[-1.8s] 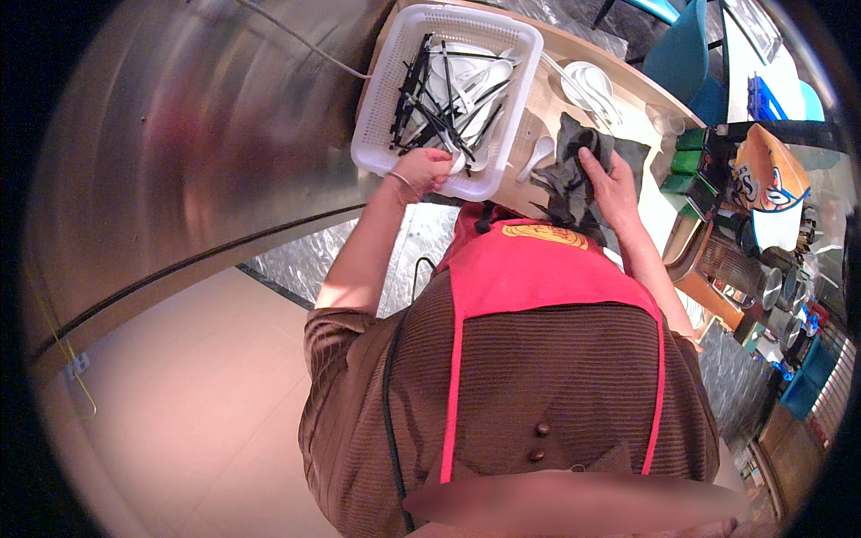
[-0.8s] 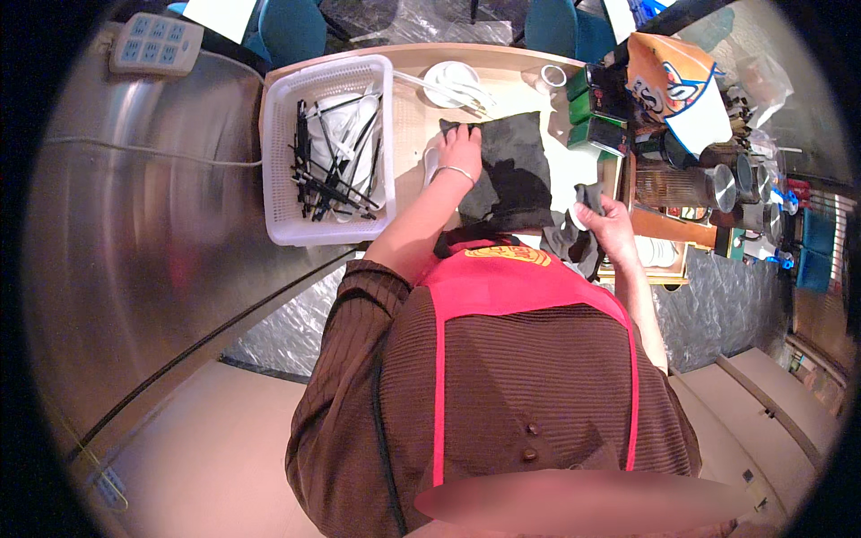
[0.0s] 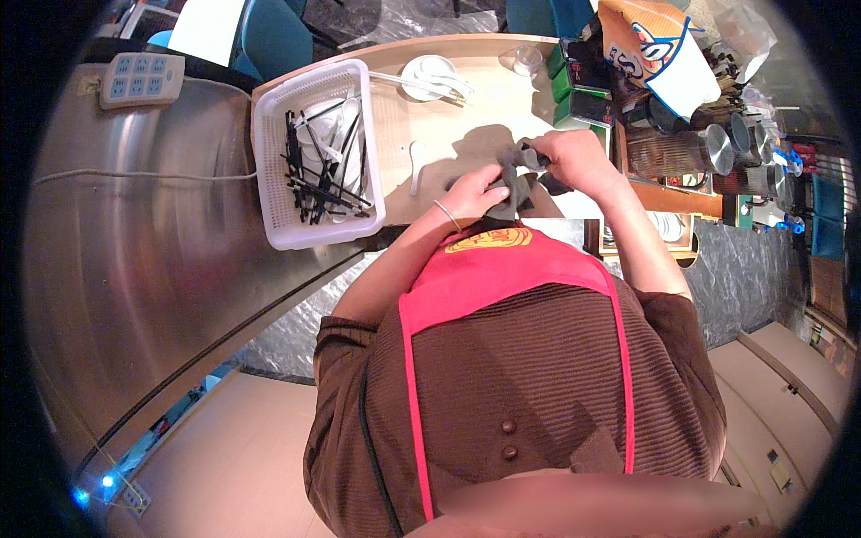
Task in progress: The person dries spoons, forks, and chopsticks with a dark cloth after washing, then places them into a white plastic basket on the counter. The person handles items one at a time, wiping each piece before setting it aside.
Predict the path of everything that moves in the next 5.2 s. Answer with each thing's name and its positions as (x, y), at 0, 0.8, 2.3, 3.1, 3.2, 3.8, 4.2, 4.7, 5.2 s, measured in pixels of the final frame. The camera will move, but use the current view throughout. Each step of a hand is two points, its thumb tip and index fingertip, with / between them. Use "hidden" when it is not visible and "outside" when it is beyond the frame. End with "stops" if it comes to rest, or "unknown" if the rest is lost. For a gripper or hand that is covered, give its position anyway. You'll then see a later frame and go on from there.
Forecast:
dark gray cloth: (538, 164) (521, 175) (485, 135) (513, 179) (514, 178) (532, 146) (502, 85) (508, 54) (382, 132)
dark gray cloth: (504, 192) (475, 191) (456, 159) (457, 155) (455, 155) (446, 160) (420, 187) (379, 208) (350, 218)
white long-handled spoon: (522, 169) (498, 158) hidden (484, 162) (483, 160) (468, 136) (447, 69) (442, 69) hidden
left hand: (504, 190)/(502, 188) (478, 179)/(468, 180) (487, 163)/(482, 169) (465, 149)/(460, 140) (463, 147)/(458, 140) (440, 145)/(448, 145) (427, 184)/(438, 166) (381, 187)/(402, 175) (357, 206)/(378, 193)
right hand: (547, 159)/(545, 152) (509, 153)/(502, 136) (496, 138)/(484, 135) (511, 182)/(515, 178) (513, 180)/(516, 178) (525, 135)/(521, 131) (492, 66)/(497, 68) (507, 34)/(516, 35) (363, 125)/(368, 113)

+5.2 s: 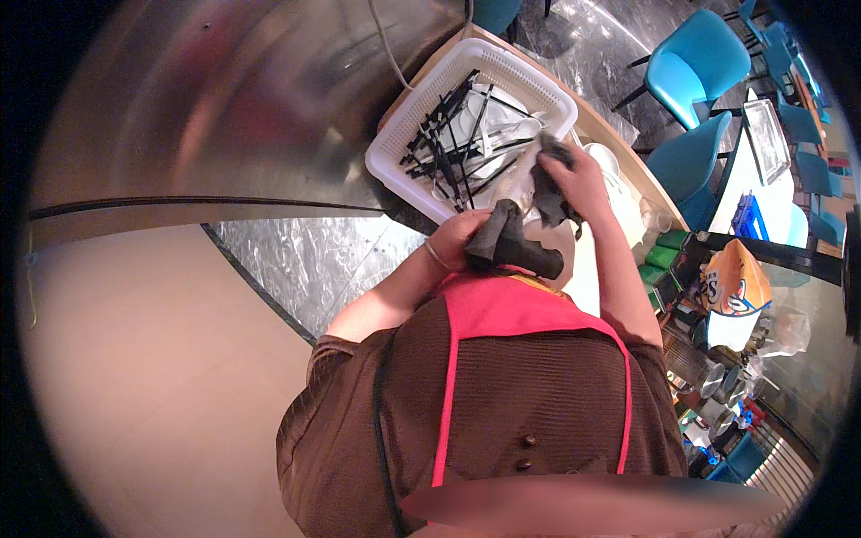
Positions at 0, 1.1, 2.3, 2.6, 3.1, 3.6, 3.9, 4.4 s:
dark gray cloth: (552, 182) (534, 183) (545, 205) (565, 247) (587, 228) (590, 288) (587, 297) (651, 213)
dark gray cloth: (511, 242) (466, 220) (512, 242) (517, 250) (543, 246) (549, 248) (549, 260) (539, 258)
white long-handled spoon: hidden hidden hidden (547, 229) (583, 215) (588, 246) (563, 249) (619, 178)
left hand: (490, 218)/(511, 222) (445, 203)/(466, 206) (518, 236)/(513, 236) (523, 246)/(513, 242) (550, 262)/(543, 254) (553, 229)/(556, 227) (562, 234)/(559, 227) (541, 237)/(550, 245)
right hand: (549, 164)/(554, 156) (498, 151)/(503, 146) (544, 225)/(537, 189) (566, 234)/(560, 213) (592, 220)/(584, 213) (596, 273)/(598, 261) (583, 302)/(581, 281) (657, 214)/(659, 208)

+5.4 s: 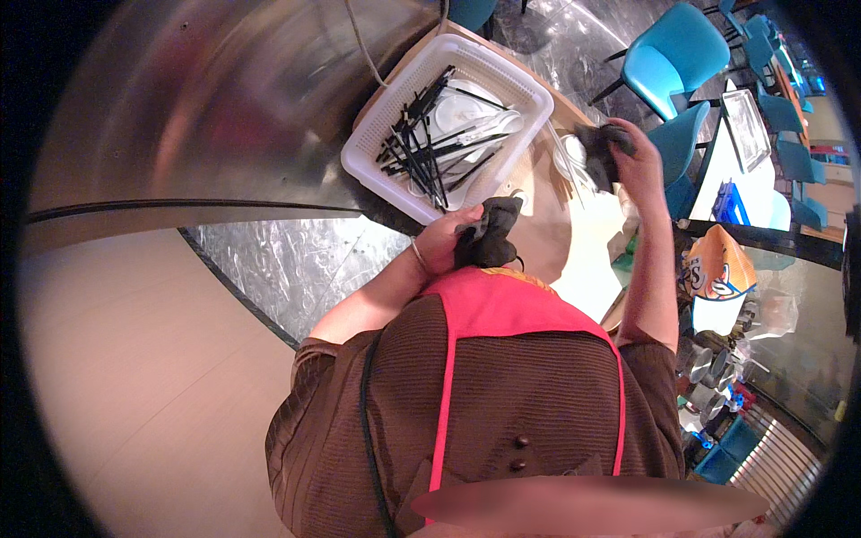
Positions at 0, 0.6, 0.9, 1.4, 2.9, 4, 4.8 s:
dark gray cloth: (604, 153) (574, 126) (543, 150) (571, 159) (568, 255) (563, 275) (581, 245)
dark gray cloth: (490, 231) (444, 225) (446, 204) (500, 176) (530, 251) (541, 235) (508, 235)
white long-handled spoon: hidden (500, 127) (506, 112) (531, 176) (548, 267) (555, 244) (530, 250)
left hand: (479, 201)/(508, 212) (425, 209)/(454, 212) (418, 208)/(443, 194) (490, 199)/(509, 191) (535, 261)/(526, 254) (539, 229)/(541, 219) (509, 221)/(516, 215)
right hand: (613, 145)/(611, 121) (527, 114)/(531, 112) (527, 103)/(529, 101) (566, 162)/(571, 156) (578, 259)/(569, 242) (562, 283)/(559, 271) (593, 205)/(581, 207)

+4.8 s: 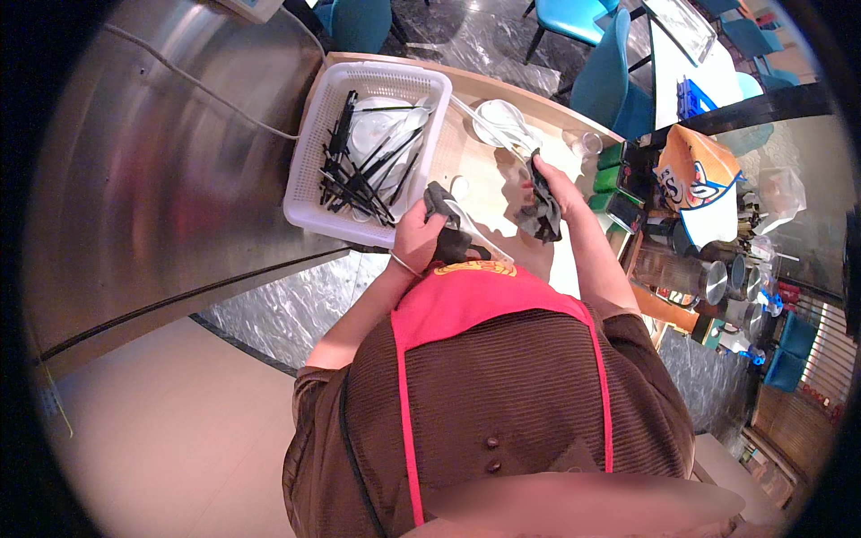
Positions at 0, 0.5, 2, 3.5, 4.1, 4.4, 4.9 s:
dark gray cloth: (541, 204) (516, 193) (495, 188) (474, 194) (450, 142) (445, 103) (389, 150)
dark gray cloth: (448, 226) (440, 223) (418, 217) (356, 246) (309, 276) (317, 233) (378, 199)
white long-handled spoon: (475, 231) (467, 229) (446, 228) hidden hidden hidden hidden
white long-handled spoon: hidden hidden hidden hidden hidden (375, 133) (380, 166)
left hand: (443, 212)/(449, 203) (436, 211)/(442, 205) (415, 211)/(422, 199) (327, 234)/(349, 212) (277, 274)/(289, 251) (280, 237)/(301, 215) (381, 210)/(385, 200)
right hand: (534, 161)/(527, 168) (519, 154)/(512, 155) (491, 159)/(482, 165) (461, 175)/(452, 164) (415, 124)/(417, 121) (389, 111)/(390, 106) (385, 152)/(380, 139)

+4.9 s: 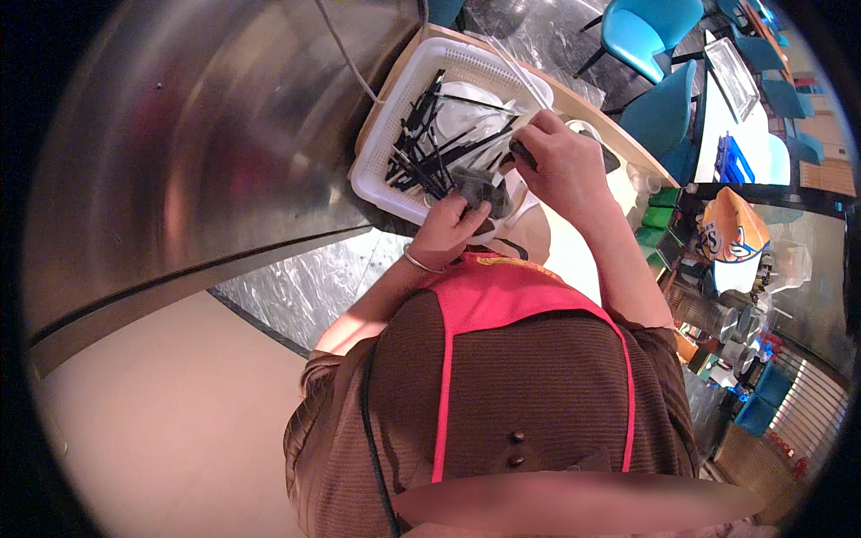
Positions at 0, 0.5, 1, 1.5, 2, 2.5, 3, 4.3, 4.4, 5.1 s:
dark gray cloth: (527, 155) (597, 207) (597, 227) (596, 255) (598, 235) (617, 223) (600, 259) (621, 210) (622, 213) (526, 174)
dark gray cloth: (479, 195) (495, 224) (554, 238) (560, 261) (556, 259) (579, 250) (543, 238) (390, 244) (384, 244) (350, 245)
white long-handled spoon: (500, 164) (531, 185) (550, 207) (567, 228) (582, 248) (597, 226) (613, 204) (592, 162) (592, 162) hidden
left hand: (482, 208)/(484, 197) (506, 228)/(507, 222) (562, 256)/(564, 256) (559, 268)/(544, 269) (554, 268)/(539, 267) (575, 265)/(559, 267) (551, 242)/(548, 236) (355, 250)/(374, 218) (351, 254)/(367, 218) (325, 257)/(336, 225)
right hand: (522, 155)/(521, 141) (609, 173)/(601, 164) (590, 236)/(588, 218) (589, 251)/(586, 239) (613, 243)/(607, 220) (620, 227)/(618, 206) (597, 259)/(588, 245) (629, 189)/(620, 186) (629, 194)/(620, 189) (486, 196)/(489, 196)

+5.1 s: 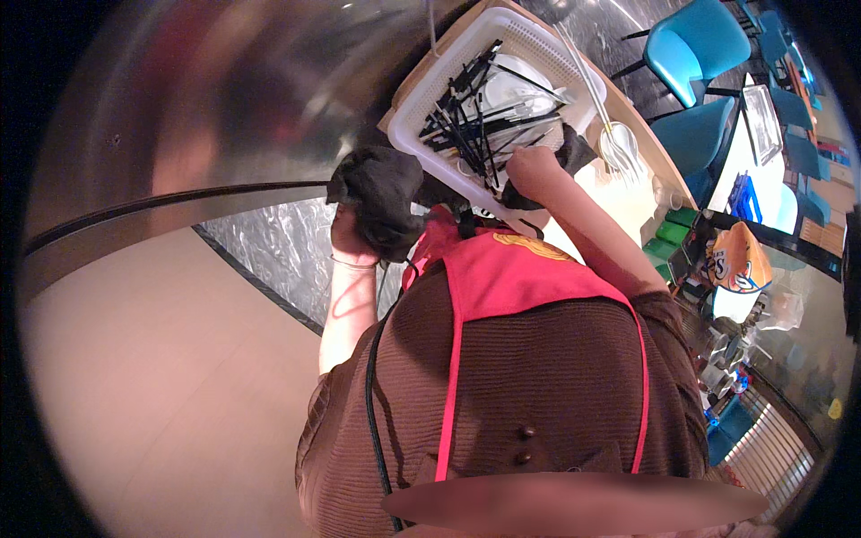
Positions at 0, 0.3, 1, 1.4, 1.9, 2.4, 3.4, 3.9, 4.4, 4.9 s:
dark gray cloth: (565, 161) (564, 155) (533, 179) (555, 213) (621, 211) (617, 262) (650, 247) (605, 249) (625, 250) (617, 181)
dark gray cloth: (378, 196) (377, 204) (429, 179) (502, 207) (508, 220) (567, 243) (612, 255) (596, 234) (569, 225) (527, 231)
white long-handled spoon: hidden hidden (508, 131) (572, 184) (570, 196) hidden hidden (598, 219) (632, 201) hidden
left hand: (349, 204)/(364, 172) (347, 206)/(365, 177) (447, 190)/(448, 167) (504, 215)/(515, 198) (527, 229)/(536, 210) (563, 265)/(573, 261) (608, 261)/(614, 249) (598, 224)/(599, 220) (573, 200)/(580, 204) (518, 203)/(539, 207)
right hand: (521, 174)/(522, 175) (512, 171)/(517, 171) (527, 169)/(516, 149) (549, 206)/(549, 188) (643, 225)/(646, 202) (615, 274)/(620, 249) (646, 250)/(638, 245) (608, 264)/(604, 264) (645, 238)/(633, 237) (647, 175)/(634, 161)

